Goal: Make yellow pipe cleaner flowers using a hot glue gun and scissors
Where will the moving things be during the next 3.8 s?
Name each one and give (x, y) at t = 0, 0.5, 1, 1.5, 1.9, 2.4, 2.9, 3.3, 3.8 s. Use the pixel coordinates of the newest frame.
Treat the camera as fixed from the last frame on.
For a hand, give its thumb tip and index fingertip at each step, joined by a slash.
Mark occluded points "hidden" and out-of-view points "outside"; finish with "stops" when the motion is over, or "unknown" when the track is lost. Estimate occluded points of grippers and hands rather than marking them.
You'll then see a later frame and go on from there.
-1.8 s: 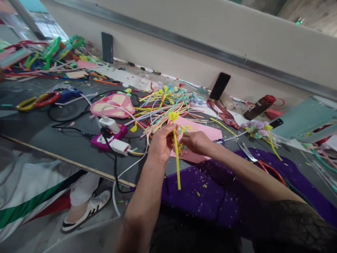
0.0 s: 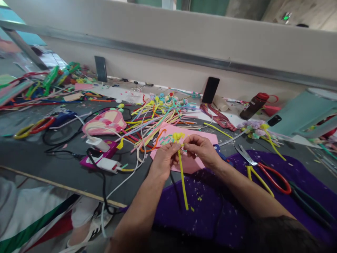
yellow pipe cleaner flower: (179, 152) (164, 146) (161, 145) (163, 145) (164, 146) (175, 150) (182, 151) (185, 155) (185, 156)
left hand: (181, 145)/(180, 151) (164, 139)/(165, 141) (160, 138)/(161, 140) (162, 139)/(164, 143) (163, 139)/(166, 142) (175, 143)/(177, 146) (184, 146)/(184, 150) (188, 150)/(186, 156) (188, 150)/(187, 155)
right hand: (185, 147)/(185, 146) (191, 144)/(190, 145) (184, 147)/(179, 145) (184, 136)/(183, 137) (174, 135)/(177, 137) (190, 146)/(186, 140) (192, 146)/(190, 144) (192, 153)/(189, 154) (193, 152)/(192, 155)

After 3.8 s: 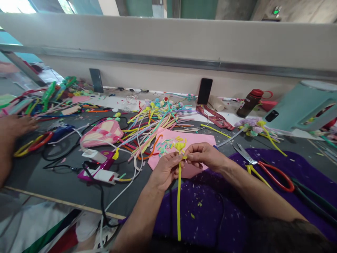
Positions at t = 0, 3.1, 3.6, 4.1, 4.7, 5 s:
yellow pipe cleaner flower: (180, 162) (183, 172) (183, 172) (183, 170) (180, 158) (180, 154)
right hand: (188, 158)/(187, 160) (194, 157)/(194, 160) (195, 157)/(194, 160) (199, 154)/(191, 152) (181, 165)/(184, 168) (182, 163)/(182, 165)

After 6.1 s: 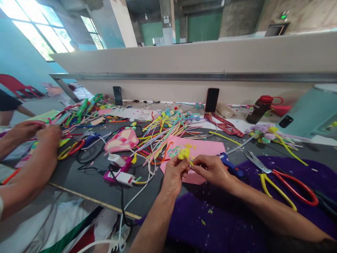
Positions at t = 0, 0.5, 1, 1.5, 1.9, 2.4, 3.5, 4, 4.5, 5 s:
yellow pipe cleaner flower: (189, 160) (189, 160) (189, 163) (188, 164) (190, 161) (191, 161) (185, 168) (188, 163) (183, 165) (184, 168)
left hand: (189, 160)/(187, 160) (187, 157)/(187, 158) (189, 158)/(189, 159) (188, 157)/(190, 159) (192, 162)/(191, 165) (194, 165)/(193, 162) (193, 169)/(188, 156) (193, 166)/(192, 160) (183, 161)/(185, 164) (185, 163)/(185, 164)
right hand: (193, 167)/(192, 169) (190, 168)/(195, 173) (188, 170)/(193, 173) (193, 162)/(196, 169) (191, 167)/(190, 168) (193, 167)/(192, 169) (188, 173)/(190, 177) (190, 170)/(193, 172) (186, 177)/(192, 185) (186, 179)/(189, 184)

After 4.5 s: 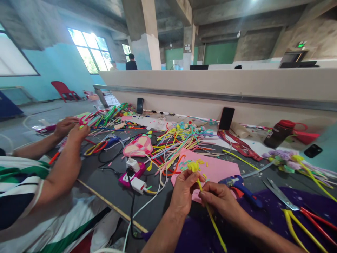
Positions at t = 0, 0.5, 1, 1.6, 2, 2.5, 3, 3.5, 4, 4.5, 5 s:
yellow pipe cleaner flower: (199, 180) (199, 183) (199, 184) (201, 185) (193, 204) outside outside outside outside outside outside
left hand: (198, 175)/(201, 179) (201, 178)/(200, 179) (203, 181)/(201, 179) (200, 181)/(200, 183) (190, 198)/(191, 197) outside outside outside outside outside outside
right hand: (201, 193)/(205, 203) (201, 195)/(203, 202) (201, 194)/(204, 202) (200, 194)/(203, 203) outside outside outside unknown

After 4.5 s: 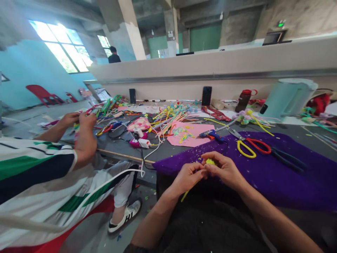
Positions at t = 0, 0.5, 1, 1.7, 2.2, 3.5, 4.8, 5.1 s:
yellow pipe cleaner flower: (208, 164) (198, 161) (201, 153) (206, 154) (209, 155) (211, 153) (210, 161) (208, 164)
scissors with red and yellow handles: (243, 140) (243, 140) (243, 140) (243, 140) (243, 140) (243, 140) hidden (247, 147)
left hand: (208, 171)/(208, 178) (199, 161)/(202, 162) (203, 154)/(202, 153) (207, 155)/(206, 153) (212, 156)/(210, 154) (212, 153)/(211, 151) (211, 156)/(210, 160) (209, 158)/(209, 162)
right hand: (206, 166)/(203, 158) (210, 162)/(207, 156) (202, 159)/(202, 162) (209, 160)/(209, 165) (211, 161)/(211, 167) (218, 162)/(215, 166) unknown

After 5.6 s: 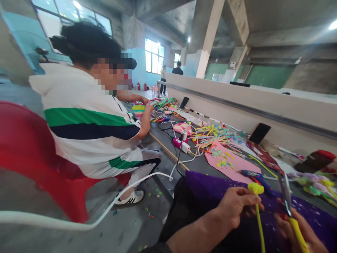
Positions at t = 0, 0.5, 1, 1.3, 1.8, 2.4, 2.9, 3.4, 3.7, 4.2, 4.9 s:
yellow pipe cleaner flower: (257, 203) (255, 202) (255, 204) (258, 206) (258, 206) (261, 213) (266, 219) (266, 221) (267, 221) (265, 215) (265, 207)
scissors with red and yellow handles: (310, 224) (291, 226) (280, 225) (283, 228) (288, 239) (283, 232) (287, 233) (284, 234) (284, 234) (290, 237) (295, 216)
left hand: (260, 199)/(259, 203) (259, 196)/(257, 200) (258, 198)/(253, 199) (260, 201)/(257, 203) (260, 201)/(257, 203) (263, 206)/(257, 203) (267, 211)/(264, 211) (267, 212)/(264, 213) (267, 211)/(264, 213) (265, 209)/(262, 209) (263, 208)/(261, 203)

